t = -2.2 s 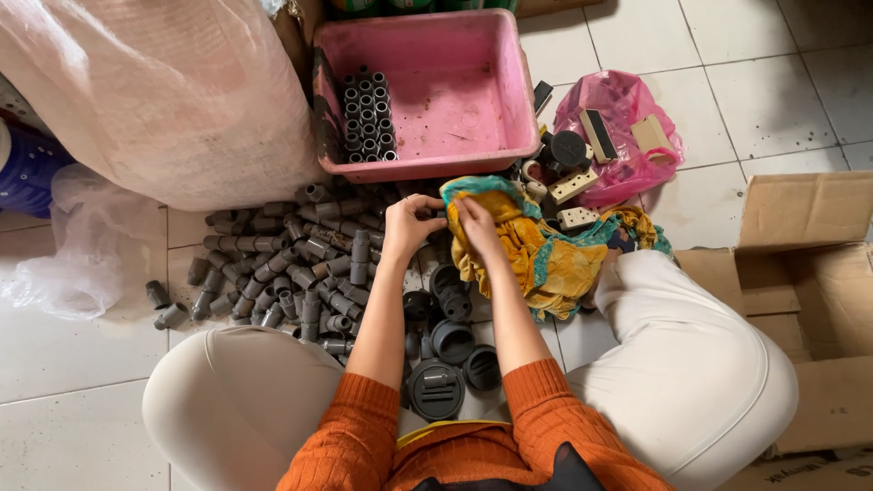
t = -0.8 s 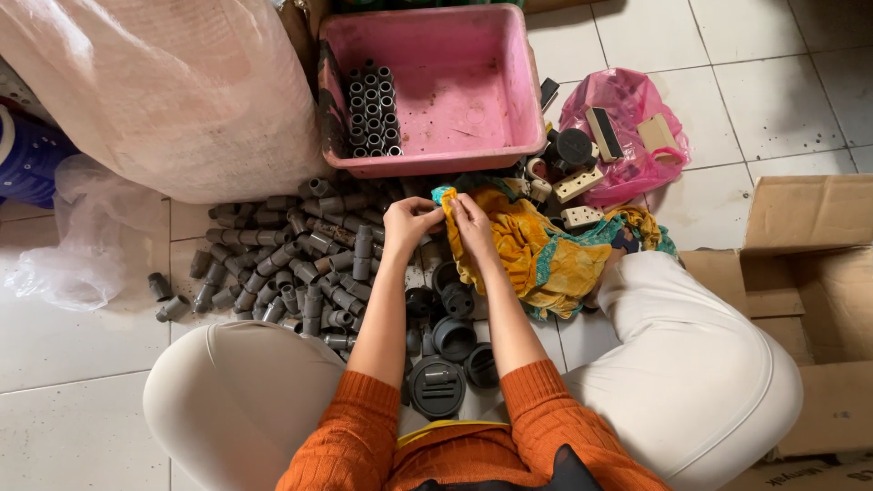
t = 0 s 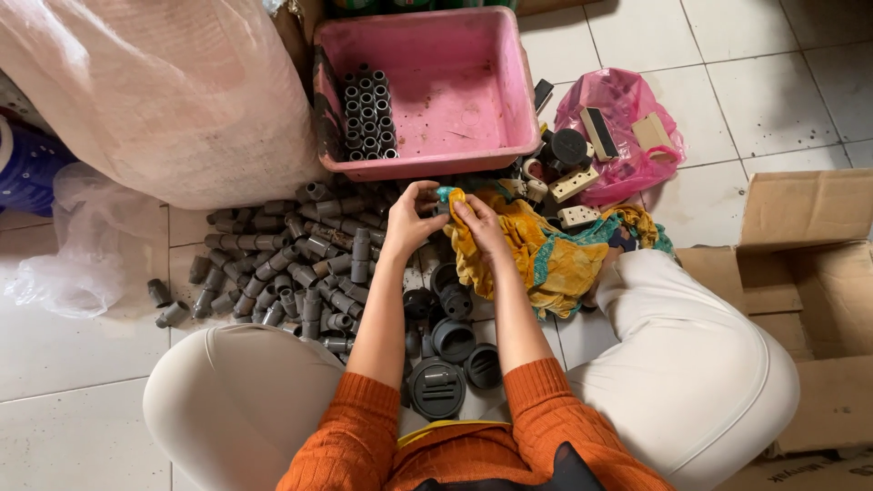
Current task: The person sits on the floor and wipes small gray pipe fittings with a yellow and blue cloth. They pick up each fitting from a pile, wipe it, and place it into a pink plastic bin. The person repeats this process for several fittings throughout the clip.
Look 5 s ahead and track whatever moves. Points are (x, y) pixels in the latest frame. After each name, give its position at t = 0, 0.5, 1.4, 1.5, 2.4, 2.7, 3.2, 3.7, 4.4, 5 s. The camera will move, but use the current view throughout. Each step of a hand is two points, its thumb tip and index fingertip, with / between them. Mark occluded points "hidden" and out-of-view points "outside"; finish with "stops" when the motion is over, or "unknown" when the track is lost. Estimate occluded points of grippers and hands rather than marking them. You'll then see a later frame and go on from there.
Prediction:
small gray pipe fitting: (439, 205) (449, 205) (416, 200) (423, 202) (420, 198) stops
left hand: (444, 218)/(440, 193) (444, 215)/(431, 199) (422, 192)/(411, 176) (425, 193)/(415, 175) (427, 187)/(411, 179) (423, 196)/(405, 184) (432, 190)/(411, 177) (423, 190)/(411, 170) (424, 186)/(410, 177) (421, 186)/(412, 178)
right hand: (454, 200)/(453, 196) (478, 196)/(483, 195) (407, 250)/(412, 222) (411, 249)/(417, 213) (415, 250)/(423, 227) (414, 254)/(417, 233) (426, 244)/(429, 245) (414, 250)/(415, 227) (417, 248)/(419, 232) (419, 251)/(418, 233)

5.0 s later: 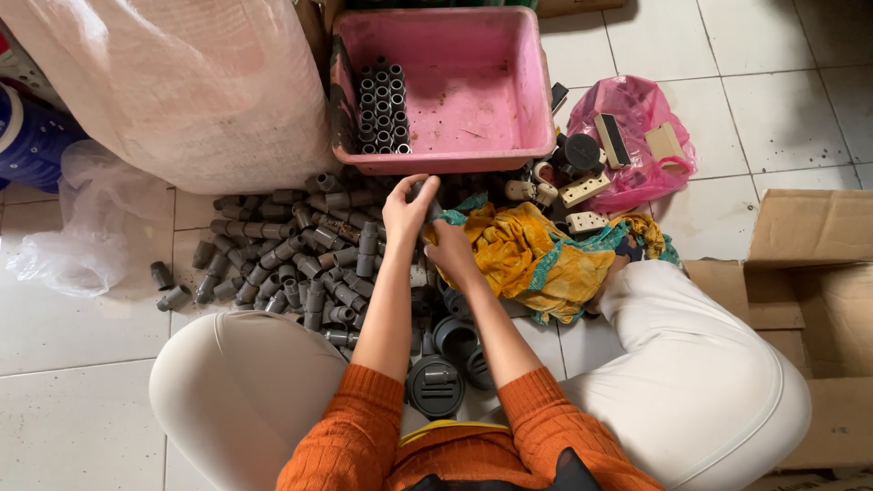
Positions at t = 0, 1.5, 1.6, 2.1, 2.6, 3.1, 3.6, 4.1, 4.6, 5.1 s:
left hand: (436, 184)/(426, 175) (412, 179)/(405, 170) (423, 182)/(417, 169) (422, 181)/(417, 170) (426, 185)/(425, 170) (423, 181)/(411, 177) (430, 185)/(419, 170) (420, 182)/(409, 170) (455, 207)/(435, 187) (434, 186)/(419, 174)
right hand: (428, 249)/(428, 231) (430, 244)/(432, 205) (419, 242)/(428, 209) (424, 224)/(425, 223) (437, 220)/(435, 213) (424, 230)/(420, 224) (430, 228)/(429, 213) (477, 207)/(477, 202) (460, 202)/(451, 207) (460, 206)/(458, 206)

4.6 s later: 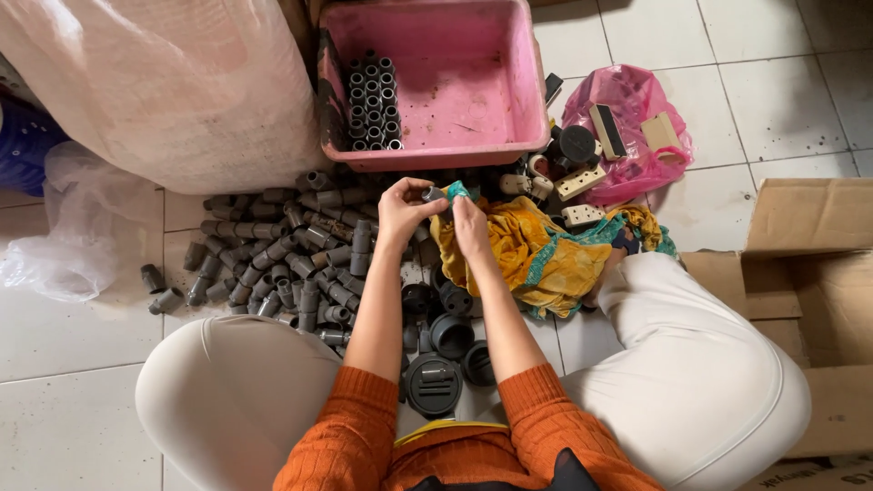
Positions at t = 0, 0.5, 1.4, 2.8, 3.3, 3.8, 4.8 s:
small gray pipe fitting: (432, 195) (428, 190) (443, 189) (432, 200) (451, 203) (444, 196) (434, 191)
left hand: (450, 202)/(429, 181) (428, 181)/(412, 169) (440, 185)/(431, 166) (431, 188)/(425, 178) (462, 220)/(449, 182) (453, 208)/(438, 169) (433, 185)/(420, 178)
right hand: (455, 197)/(446, 202) (455, 201)/(453, 201) (436, 205)/(442, 220) (443, 195)/(437, 206) (472, 192)/(466, 200) (458, 188)/(450, 194) (426, 219)/(440, 217)

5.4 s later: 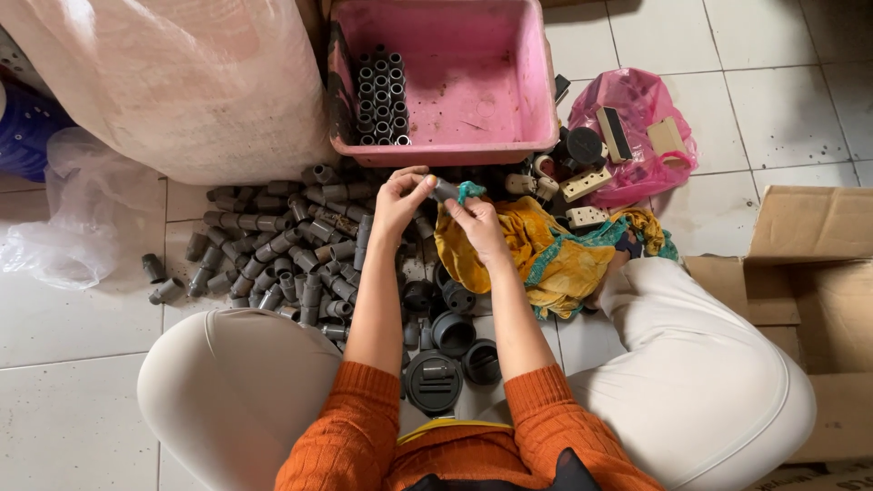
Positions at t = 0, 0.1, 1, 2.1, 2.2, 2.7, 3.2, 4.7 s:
yellow and blue cloth: (540, 251) (538, 251) (539, 253) (539, 255) (519, 257) stops
small gray pipe fitting: (442, 190) (439, 189) (451, 192) (437, 198) (444, 197) (462, 188) (437, 173) (365, 14)
left hand: (436, 180)/(432, 183) (438, 185)/(432, 186) (439, 187)/(435, 190) (442, 194)/(434, 184) (452, 202)/(439, 183) (441, 177)/(442, 189) (453, 194)/(440, 160) (418, 83)/(376, 47)
right hand: (442, 194)/(443, 208) (438, 202)/(442, 210) (446, 200)/(455, 198) (456, 218)/(457, 190) (442, 221)/(447, 169) (455, 190)/(474, 157) (437, 180)/(446, 147) (370, 20)/(364, 6)

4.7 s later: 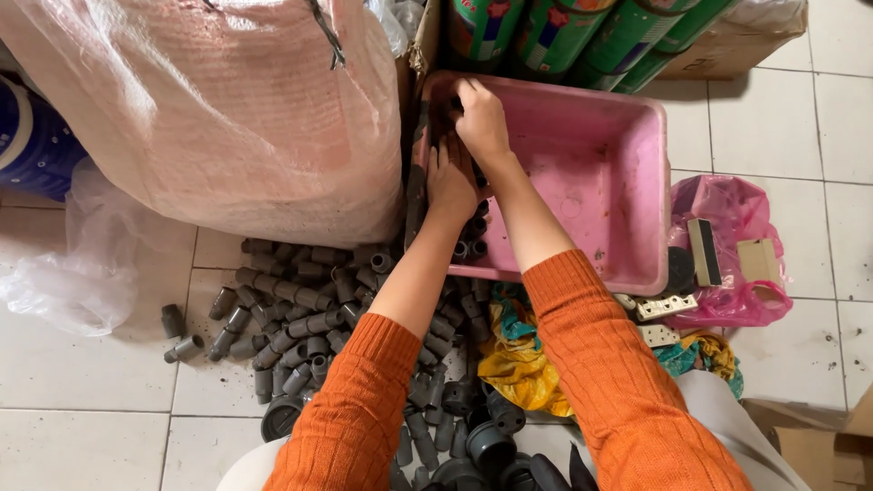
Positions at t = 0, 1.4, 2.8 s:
right hand: (461, 111)/(458, 97) (502, 147)/(492, 134) (460, 122)/(456, 127)

